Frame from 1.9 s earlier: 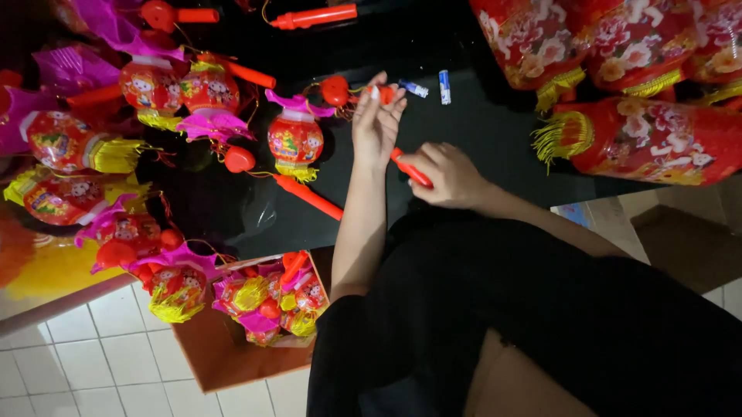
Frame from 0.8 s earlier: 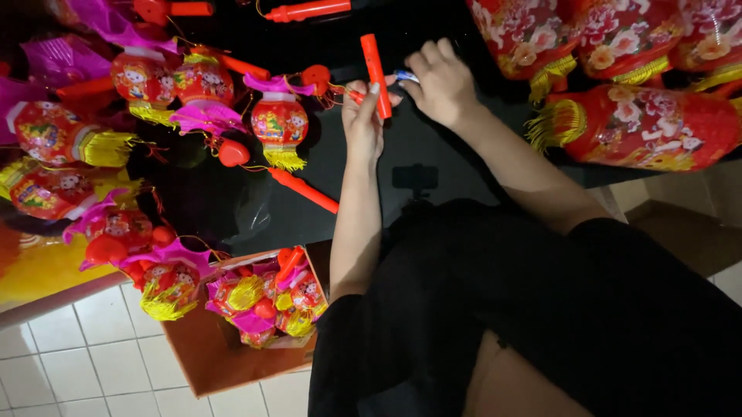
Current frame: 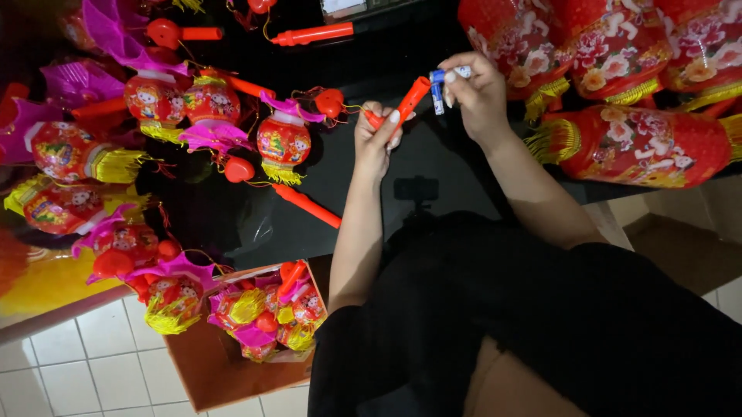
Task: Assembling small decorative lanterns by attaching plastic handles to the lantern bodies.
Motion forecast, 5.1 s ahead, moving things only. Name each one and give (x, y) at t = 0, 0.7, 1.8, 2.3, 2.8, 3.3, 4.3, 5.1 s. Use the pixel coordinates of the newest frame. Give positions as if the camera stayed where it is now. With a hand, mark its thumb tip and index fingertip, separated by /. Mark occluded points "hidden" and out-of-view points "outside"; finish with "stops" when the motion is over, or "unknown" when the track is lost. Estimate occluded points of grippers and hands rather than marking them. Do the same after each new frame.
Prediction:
red plastic handle tube: (409, 102) (402, 107) (407, 110) (410, 113) (418, 118) (411, 113) (420, 117) (421, 119)
blue and white battery: (437, 98) (437, 98) (456, 67) (455, 76) (456, 94) (428, 82) hidden hidden
red handle cap on a cord: (373, 118) (370, 119) (375, 118) (378, 119) (381, 123) (379, 115) (384, 98) (391, 99)
left hand: (396, 116)/(380, 118) (393, 115)/(378, 121) (401, 115)/(384, 119) (404, 117)/(387, 122) (409, 124)/(387, 125) (395, 110)/(390, 119) (389, 97)/(390, 89) (400, 104)/(388, 94)
right hand: (446, 71)/(443, 69) (437, 85)/(429, 50) (461, 71)/(463, 48) (457, 73)/(452, 52) (435, 100)/(426, 94) (409, 115)/(414, 76) (410, 126)/(417, 102) (414, 121)/(410, 106)

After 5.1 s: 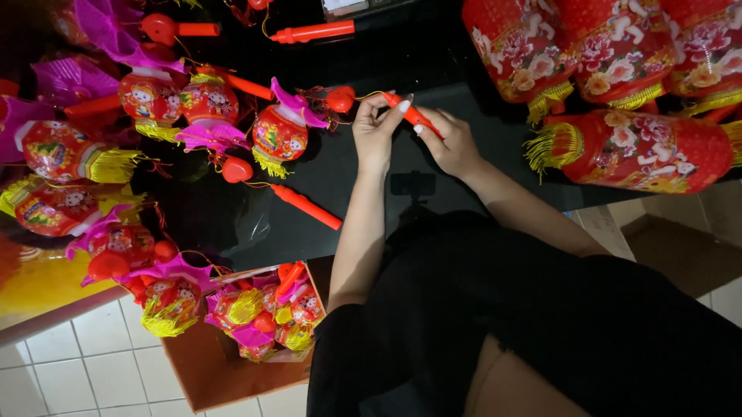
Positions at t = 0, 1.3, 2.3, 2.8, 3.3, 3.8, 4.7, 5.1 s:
left hand: (402, 106)/(390, 96) (410, 111)/(399, 93) stops
right hand: (417, 124)/(413, 109) (416, 135)/(423, 119) (426, 118)/(420, 117) (420, 129)/(413, 118) (416, 133)/(424, 115) (417, 132)/(423, 111) (424, 126)/(420, 115) (426, 123)/(418, 118)

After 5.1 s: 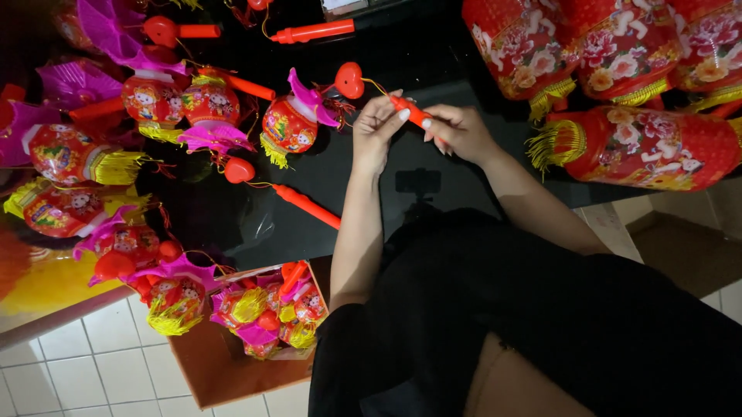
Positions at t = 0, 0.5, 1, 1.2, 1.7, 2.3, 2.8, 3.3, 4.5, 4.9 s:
left hand: (409, 114)/(400, 93) (412, 112)/(396, 100) (411, 114)/(402, 90) (410, 113)/(402, 91) (414, 115)/(405, 92) (411, 116)/(403, 93) (417, 120)/(409, 98) (416, 115)/(403, 89) (421, 125)/(412, 98) (421, 128)/(413, 98)
right hand: (425, 123)/(417, 118) (418, 137)/(427, 106) (423, 126)/(417, 109) (419, 138)/(428, 116) (422, 129)/(427, 110) (423, 126)/(416, 118) (425, 114)/(426, 144) (420, 136)/(424, 114) (428, 123)/(417, 119) (427, 129)/(419, 128)

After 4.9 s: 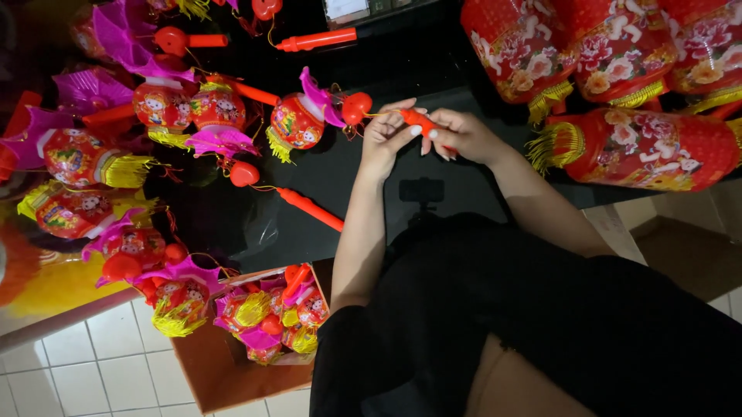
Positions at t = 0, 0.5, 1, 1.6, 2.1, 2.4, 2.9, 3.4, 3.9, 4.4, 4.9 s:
small red lantern with pink top and yellow tassel: (298, 120) (298, 120) (348, 110) (382, 129) (425, 147) (422, 131) (420, 131) (385, 116) (371, 111) stops
red plastic handle tube: (432, 130) (441, 115) (452, 107) (458, 110) (459, 101) (463, 96) (464, 97) (456, 112) (448, 117) stops
red handle cap on a cord: (409, 117) (426, 86) (440, 78) (450, 72) (457, 72) (465, 67) (465, 67) (453, 69) (433, 82) stops
left hand: (422, 130)/(414, 101) (418, 139)/(418, 131) (379, 149)/(319, 76) (366, 135)/(355, 111) (401, 146)/(409, 125) (393, 136)/(396, 118) (444, 177)/(434, 123) (401, 150)/(387, 149) (389, 140)/(378, 138) stops
right hand: (428, 131)/(420, 131) (437, 111)/(427, 113) (451, 101)/(438, 111) (452, 101)/(438, 104) (439, 134)/(432, 94) (446, 122)/(441, 90) (449, 119)/(443, 90) (455, 92)/(437, 88) (447, 103)/(429, 100) (445, 104)/(430, 93) (443, 106)/(429, 94)

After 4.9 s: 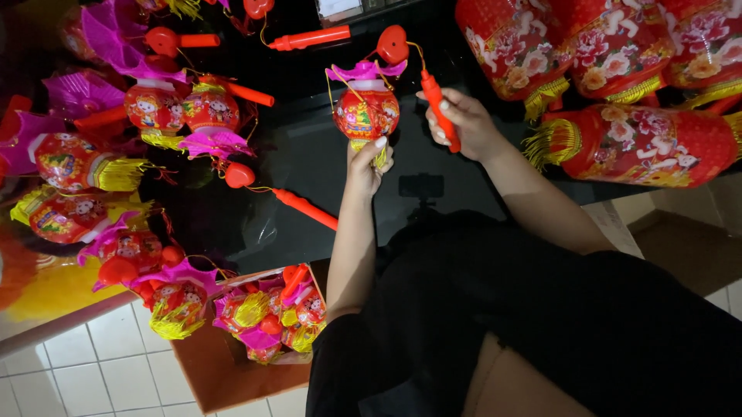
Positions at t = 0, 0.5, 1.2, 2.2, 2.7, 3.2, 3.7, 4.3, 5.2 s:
small red lantern with pink top and yellow tassel: (366, 111) (367, 112) (367, 112) (370, 112) (369, 110) (416, 129) (407, 125) (410, 153) (373, 153)
red plastic handle tube: (442, 115) (440, 118) (443, 117) (448, 114) (447, 114) (454, 129) (446, 119) (458, 131) (465, 146)
red handle cap on a cord: (427, 80) (423, 86) (428, 86) (441, 73) (440, 72) (439, 75) (438, 78) (441, 90) (446, 110)
left hand: (385, 140)/(374, 137) (385, 141)/(376, 137) (385, 141)/(375, 137) (389, 140)/(377, 134) (381, 133)/(380, 127) (423, 164)/(414, 130) (409, 149)/(389, 108) (414, 188)/(390, 137) (384, 170)/(352, 135)
right hand: (440, 104)/(425, 91) (439, 110)/(429, 104) (440, 106)/(435, 107) (445, 95)/(427, 97) (445, 95)/(427, 96) (438, 127)/(424, 98) (443, 103)/(427, 90) (439, 151)/(442, 134) (457, 139)/(448, 127)

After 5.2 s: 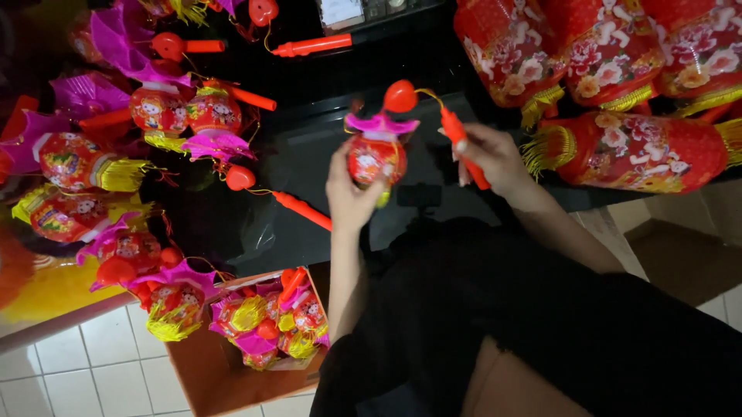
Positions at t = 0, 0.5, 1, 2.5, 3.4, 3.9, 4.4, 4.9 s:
small red lantern with pink top and yellow tassel: (376, 159) (302, 159) stops
red plastic handle tube: (466, 153) (457, 134) (447, 134) (435, 128) (437, 128) (438, 128) (426, 133) (432, 135)
red handle cap on a cord: (448, 117) (441, 107) (412, 109) (393, 117) stops
left hand: (386, 175)/(356, 139) (444, 155)/(434, 144) (411, 114)/(421, 102) (391, 120)/(396, 105) stops
right hand: (458, 145)/(450, 134) (460, 124)/(450, 139) (462, 133)/(447, 144) (452, 133)/(454, 152) (448, 137)/(458, 125) (450, 134)/(454, 123) (445, 138)/(442, 132) (441, 147)/(448, 138)

